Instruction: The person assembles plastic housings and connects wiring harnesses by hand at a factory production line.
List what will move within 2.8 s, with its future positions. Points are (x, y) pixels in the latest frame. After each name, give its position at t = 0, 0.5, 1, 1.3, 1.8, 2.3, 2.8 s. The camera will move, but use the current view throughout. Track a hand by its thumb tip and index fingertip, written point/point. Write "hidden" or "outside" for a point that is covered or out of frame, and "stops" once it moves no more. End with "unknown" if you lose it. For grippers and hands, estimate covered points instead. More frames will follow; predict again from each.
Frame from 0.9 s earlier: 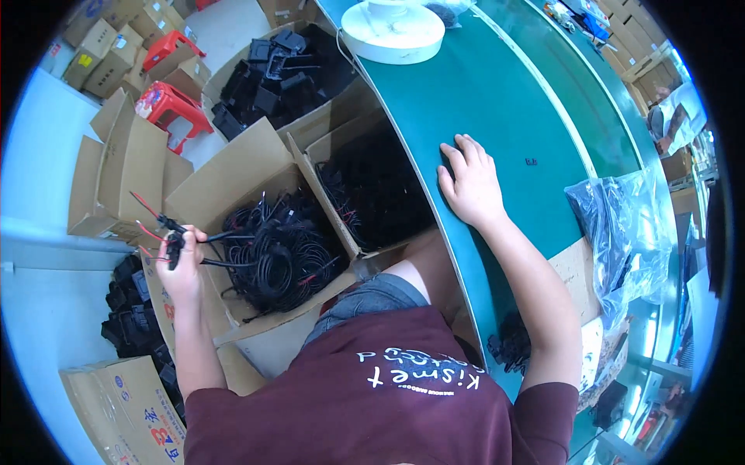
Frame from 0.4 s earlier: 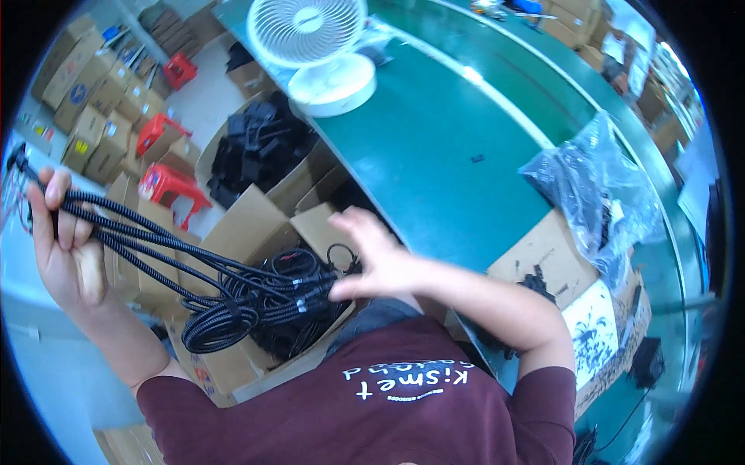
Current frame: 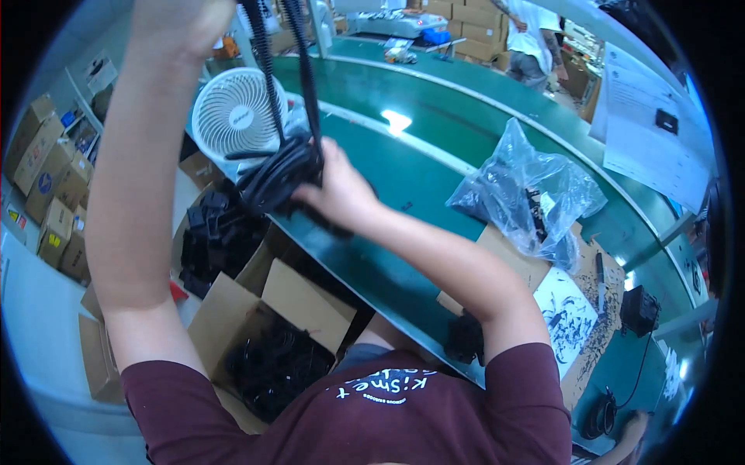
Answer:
bunch of coiled black wiring harnesses: (283, 169) (383, 175) stops
black wiring harness with red leads: hidden hidden hidden hidden (314, 360) (291, 337) (285, 326)
left hand: outside (411, 278)/(425, 263) (332, 350)/(329, 334) (278, 395)/(270, 391) (318, 361)/(310, 353) (297, 333)/(295, 336) (287, 323)/(284, 324)
right hand: (297, 193)/(316, 139) (440, 195)/(439, 176) (461, 199)/(455, 186) (462, 197)/(459, 184) (484, 220)/(480, 209) (504, 238)/(499, 227) (516, 256)/(510, 246)

